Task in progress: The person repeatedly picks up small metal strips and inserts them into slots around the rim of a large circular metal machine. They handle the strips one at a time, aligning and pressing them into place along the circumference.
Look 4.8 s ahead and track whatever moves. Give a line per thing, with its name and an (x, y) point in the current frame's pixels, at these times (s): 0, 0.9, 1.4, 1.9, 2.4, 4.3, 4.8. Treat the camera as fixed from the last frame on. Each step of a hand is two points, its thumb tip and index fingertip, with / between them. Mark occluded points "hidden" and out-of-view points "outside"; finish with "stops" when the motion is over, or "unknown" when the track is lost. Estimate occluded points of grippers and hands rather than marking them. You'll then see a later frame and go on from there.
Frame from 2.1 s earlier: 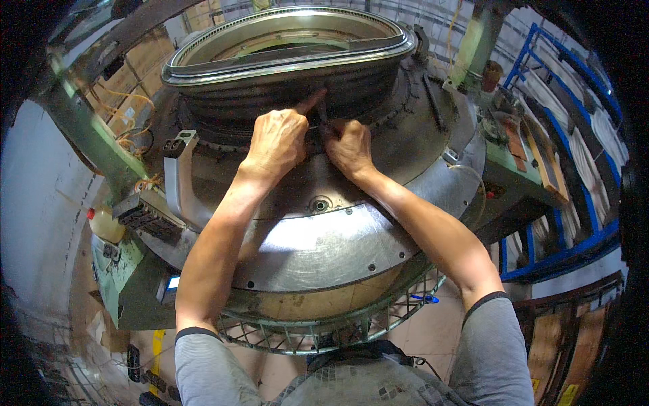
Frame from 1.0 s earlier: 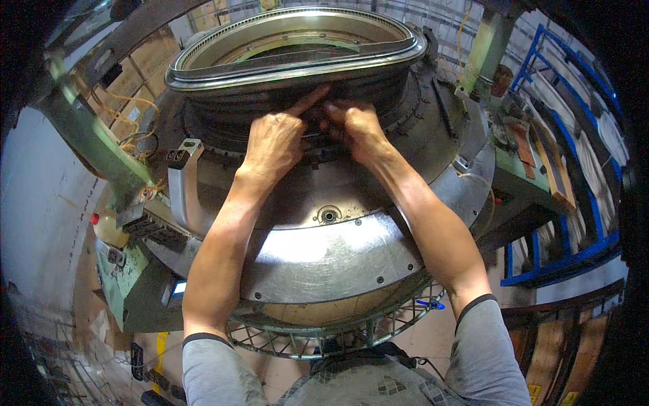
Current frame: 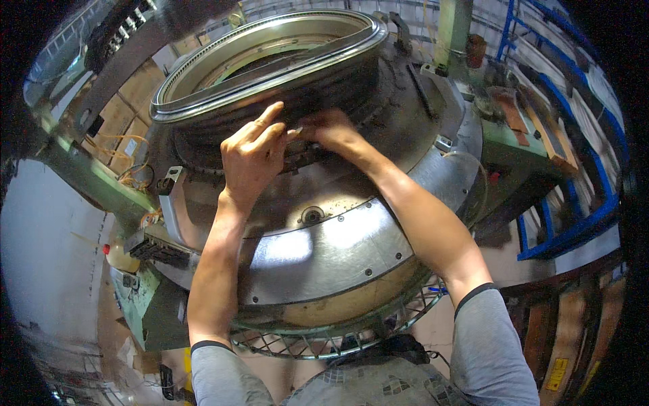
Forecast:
left hand: (291, 132)/(281, 127) (240, 186)/(231, 154) (411, 193)/(406, 172) (396, 190)/(384, 178) (394, 191)/(385, 178) (376, 340)/(370, 326) (376, 330)/(369, 314)
right hand: (295, 131)/(299, 128) (501, 160)/(496, 154) (553, 120)/(552, 119) (538, 118)/(536, 115) (545, 112)/(546, 112) (362, 309)/(357, 298) (366, 312)/(359, 304)

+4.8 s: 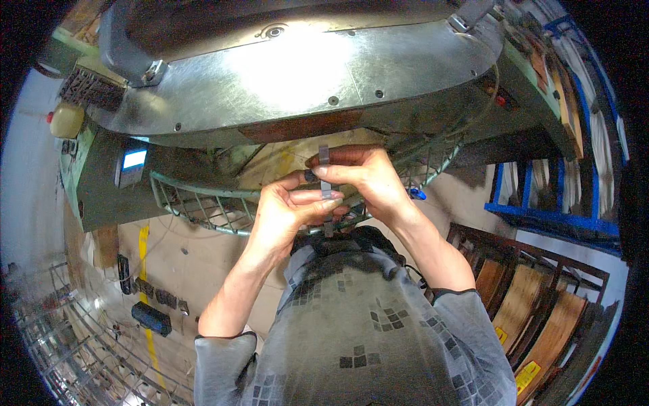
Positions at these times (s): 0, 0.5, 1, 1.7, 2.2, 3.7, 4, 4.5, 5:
bundle of thin metal strips: (326, 189) (354, 208) (366, 205) (369, 184) (369, 172) (363, 217) (354, 202) (326, 192) (324, 172)
left hand: (331, 202)/(326, 180) (354, 219)/(356, 205) (362, 223)/(362, 208) (374, 202)/(369, 185) (381, 188)/(368, 166) (370, 241)/(363, 212) (362, 229)/(357, 201) (331, 209)/(328, 189) (340, 194)/(329, 165)
right hand: (322, 173)/(315, 163) (351, 194)/(352, 191) (357, 191)/(362, 199) (365, 165)/(359, 167) (359, 145)/(346, 145) (355, 189)/(351, 181) (358, 180)/(348, 167) (357, 175)/(347, 171) (342, 207)/(334, 180)

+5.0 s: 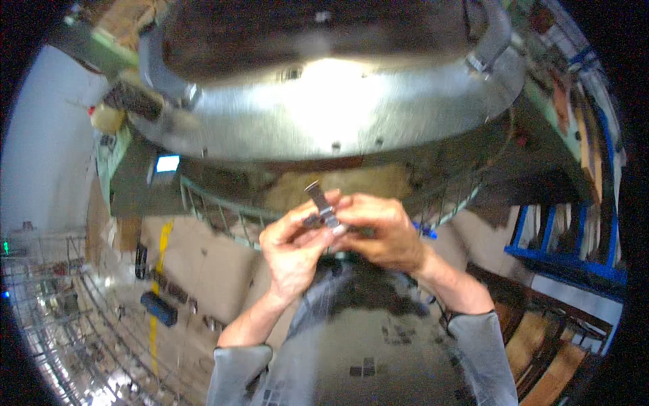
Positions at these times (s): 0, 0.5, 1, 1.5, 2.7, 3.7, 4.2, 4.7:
bundle of thin metal strips: (324, 208) (321, 28) outside outside hidden hidden hidden hidden
left hand: (336, 229)/(328, 203) (331, 33)/(327, 24) outside outside outside (302, 5)/outside stops
right hand: (337, 240)/(333, 215) (357, 67)/(348, 58) (335, 20)/(336, 19) (342, 13)/(343, 20) (342, 10)/(347, 15) stops

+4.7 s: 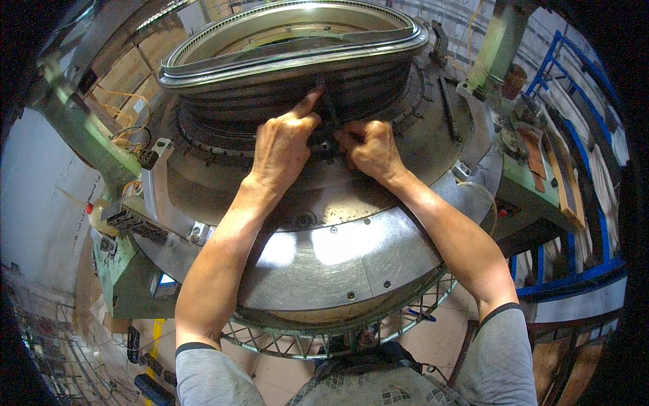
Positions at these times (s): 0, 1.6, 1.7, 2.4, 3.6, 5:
thin metal strip: (330, 106) (329, 106) (329, 106) (330, 108) (326, 134) hidden
left hand: (297, 132)/(312, 123) (296, 134)/(313, 123) (296, 133)/(312, 124) (296, 129)/(308, 125) (294, 139)/(305, 137) (290, 123)/(308, 107)
right hand: (338, 134)/(342, 137) (338, 134)/(342, 136) (339, 134)/(343, 137) (339, 134)/(342, 134) (338, 149)/(338, 148) (322, 99)/(316, 100)

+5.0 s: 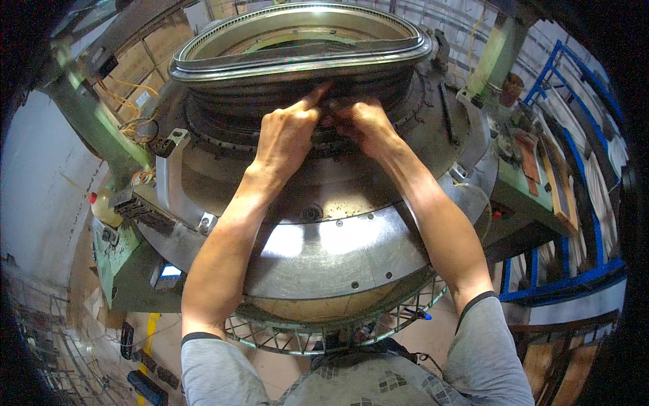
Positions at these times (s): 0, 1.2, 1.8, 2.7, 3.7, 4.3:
left hand: (300, 122)/(317, 108) (341, 119)/(339, 110) (325, 113)/(326, 103) (319, 129)/(331, 120) stops
right hand: (331, 100)/(325, 102) (347, 148)/(344, 142) (353, 132)/(352, 136) (350, 132)/(350, 134) stops

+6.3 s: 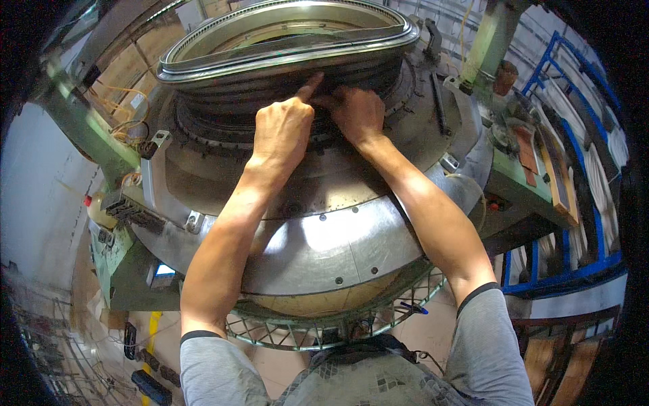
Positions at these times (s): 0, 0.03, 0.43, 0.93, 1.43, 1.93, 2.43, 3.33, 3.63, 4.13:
bundle of thin metal strips: hidden hidden hidden hidden (327, 102) (312, 107) hidden hidden hidden hidden
left hand: (295, 114)/(315, 78) (295, 115)/(315, 78) (293, 114)/(312, 84) (300, 112)/(307, 101) (332, 108)/(329, 100) (314, 106)/(315, 97) (309, 113)/(322, 109) (307, 124)/(320, 113) stops
right hand: (319, 99)/(337, 100) (319, 99)/(338, 100) (321, 92)/(315, 94) (325, 106)/(316, 100) (339, 137)/(340, 142) (342, 126)/(343, 131) (342, 124)/(343, 127) (342, 124)/(342, 125) (342, 124)/(344, 127) (346, 129)/(343, 124)

